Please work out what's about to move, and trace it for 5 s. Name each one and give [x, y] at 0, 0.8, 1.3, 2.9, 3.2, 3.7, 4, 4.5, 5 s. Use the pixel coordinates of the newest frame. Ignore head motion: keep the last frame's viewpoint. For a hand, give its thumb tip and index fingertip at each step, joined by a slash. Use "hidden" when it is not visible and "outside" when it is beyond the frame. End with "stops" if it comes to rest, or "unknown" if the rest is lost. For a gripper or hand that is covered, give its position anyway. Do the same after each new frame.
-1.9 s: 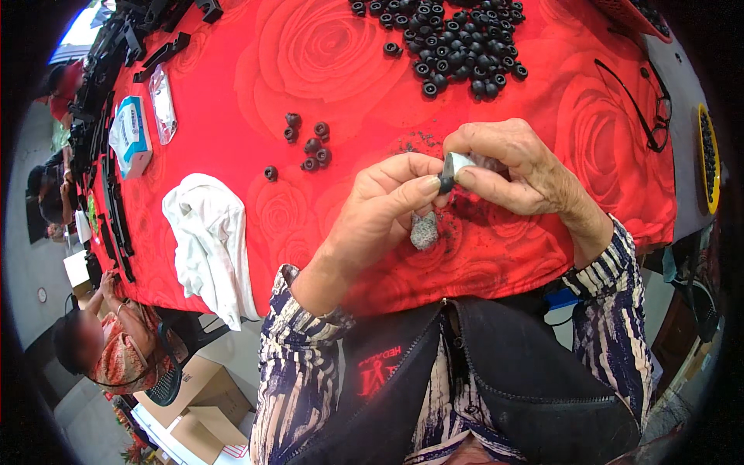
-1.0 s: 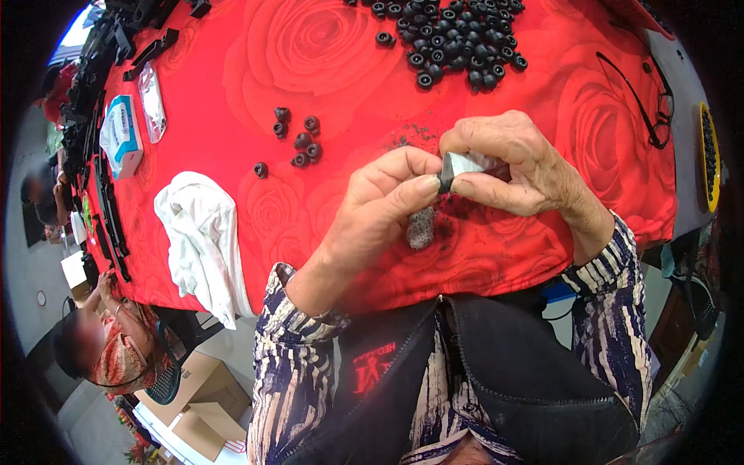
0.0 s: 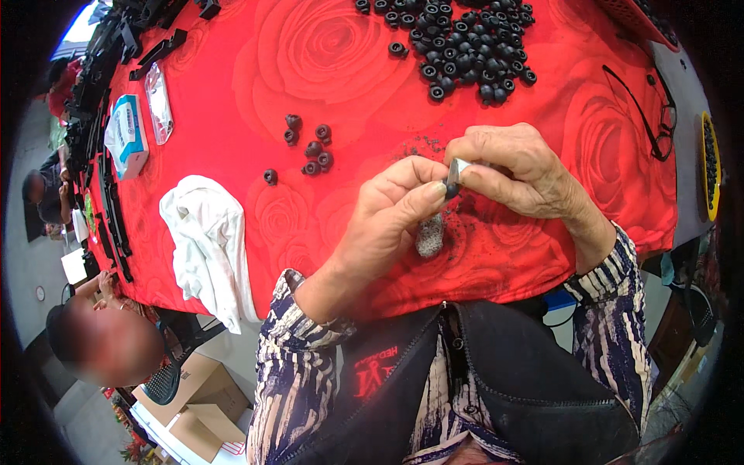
small blade with white wrapped handle: [459, 169] [462, 152] [456, 160] [457, 184] [473, 220] [462, 206] [486, 200] [486, 97] [485, 191]
black round plastic cap: [450, 188] [437, 172] [442, 180] [441, 176] [446, 181] [438, 178] [448, 175] [321, 151] [233, 145]
gray speckled scouring wad: [430, 236] [422, 232] [425, 231] [424, 235] [424, 240] [418, 235] [425, 227] [420, 219] [415, 210]
left hand: [438, 184]/[450, 177] [422, 172]/[441, 165] [427, 179]/[443, 167] [426, 164]/[446, 166] [428, 175]/[453, 178] [420, 172]/[445, 170] [437, 165]/[452, 162] [280, 116]/[267, 114] [410, 151]/[421, 139]
right hand: [461, 182]/[457, 162] [464, 156]/[457, 147] [459, 168]/[456, 157] [447, 189]/[439, 155] [456, 198]/[452, 170] [443, 196]/[443, 168] [448, 184]/[457, 166] [479, 98]/[487, 82] [446, 165]/[459, 144]

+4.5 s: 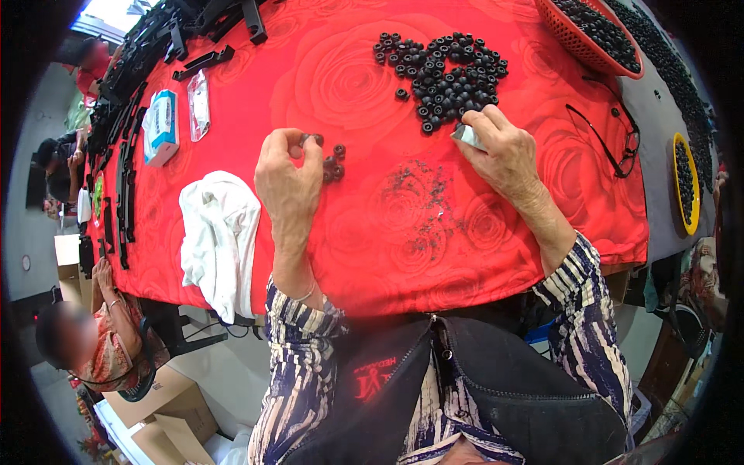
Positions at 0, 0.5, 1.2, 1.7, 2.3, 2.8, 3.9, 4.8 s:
small blade with white wrapped handle: [466, 136] [461, 200] [454, 212] [460, 203] [455, 174] [438, 172] [439, 177] [443, 175]
black round plastic cap: [338, 164] [265, 152] stops
black round plastic cap: hidden [433, 176] [428, 189] [427, 190] [424, 185] [426, 188] [427, 191] [423, 184]
left hand: [306, 137]/[296, 133] [404, 169]/[413, 162] [418, 185]/[430, 176] [415, 186]/[431, 180] [415, 187]/[423, 177] [417, 193]/[426, 180] [415, 191]/[427, 182] [411, 181]/[425, 176]
right hand: [461, 137]/[467, 124] [431, 182]/[440, 162] [429, 206]/[427, 173] [436, 201]/[430, 174] [442, 187]/[438, 168] stops

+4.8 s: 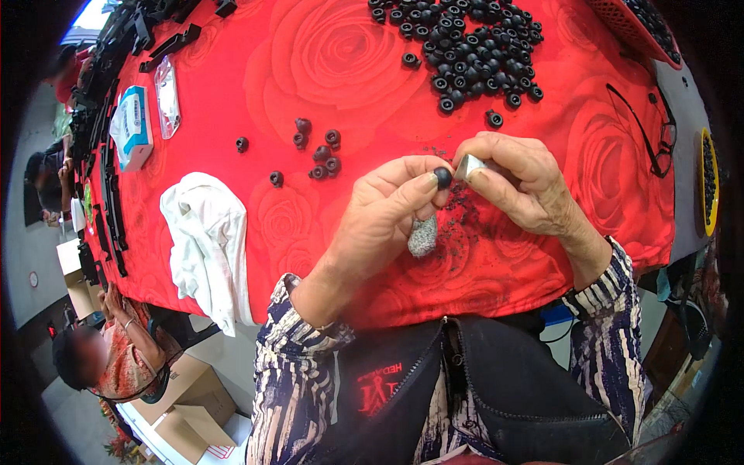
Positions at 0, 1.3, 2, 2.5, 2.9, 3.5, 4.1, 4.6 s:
small blade with white wrapped handle: [468, 167] [463, 171] [463, 204] [488, 146] [464, 162] [464, 165] [463, 178] [487, 173]
black round plastic cap: [442, 177] [446, 186] [449, 184] [439, 176] [446, 182] [447, 184] [449, 190] [440, 174]
left hand: [427, 175]/[443, 165] [432, 184]/[446, 174] [435, 174]/[455, 172] [422, 174]/[441, 165] [431, 178]/[446, 169] [432, 180]/[447, 171] [435, 182]/[453, 180] [427, 167]/[448, 169]
right hand: [467, 179]/[461, 161] [464, 182]/[459, 164] [454, 194]/[453, 169] [485, 162]/[470, 135] [468, 170]/[461, 152] [466, 175]/[461, 159] [467, 188]/[465, 173] [469, 187]/[465, 154]

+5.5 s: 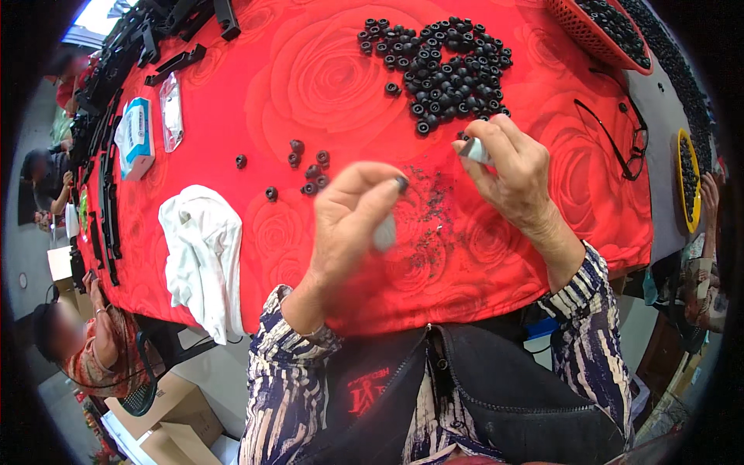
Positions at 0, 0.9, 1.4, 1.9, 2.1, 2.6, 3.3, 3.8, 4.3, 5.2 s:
small blade with white wrapped handle: [474, 150] [457, 220] [467, 215] [475, 221] [468, 218] [458, 176] [440, 188] [441, 194] [455, 179] [474, 232]
black round plastic cap: [400, 184] [307, 163] stops
black round plastic cap: [466, 135] [436, 204] [429, 212] [432, 227] [429, 206] [421, 199] [428, 204] [429, 208] [417, 192] [434, 201]
gray speckled scouring wad: [385, 232] [391, 245] [395, 255] [392, 262] [400, 252] [400, 246] [405, 249] [406, 252] [403, 246] [414, 251]
left hand: [389, 182]/[397, 176] [423, 201]/[430, 196] [416, 204]/[431, 196] [422, 223]/[433, 220] [420, 205]/[433, 197] [413, 201]/[425, 190] [418, 204]/[428, 196] [416, 205]/[429, 200] [405, 190]/[419, 183] [421, 202]/[437, 193]
right hand: [463, 149]/[471, 134] [436, 216]/[427, 190] [437, 218]/[428, 196] [438, 235]/[427, 215] [436, 219]/[429, 197] [454, 192]/[441, 167] [446, 196]/[438, 180] [447, 202]/[438, 188] [451, 196]/[444, 173] [441, 221]/[437, 192]

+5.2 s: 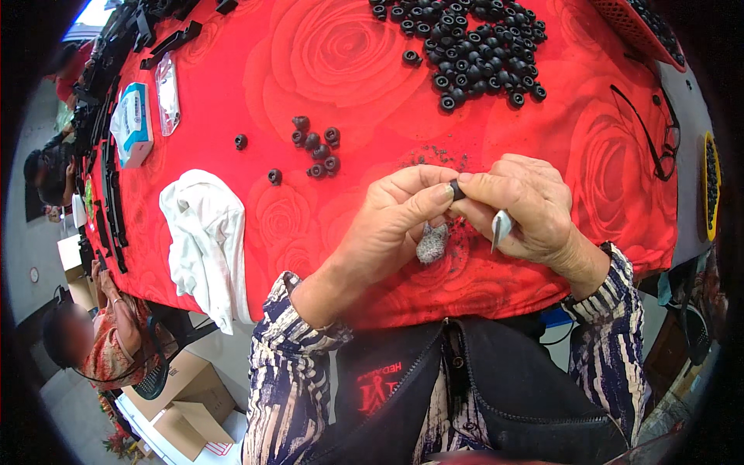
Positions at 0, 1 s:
small blade with white wrapped handle: [501, 227] [467, 174]
right hand: [463, 210]/[462, 179] [472, 185]/[464, 166]

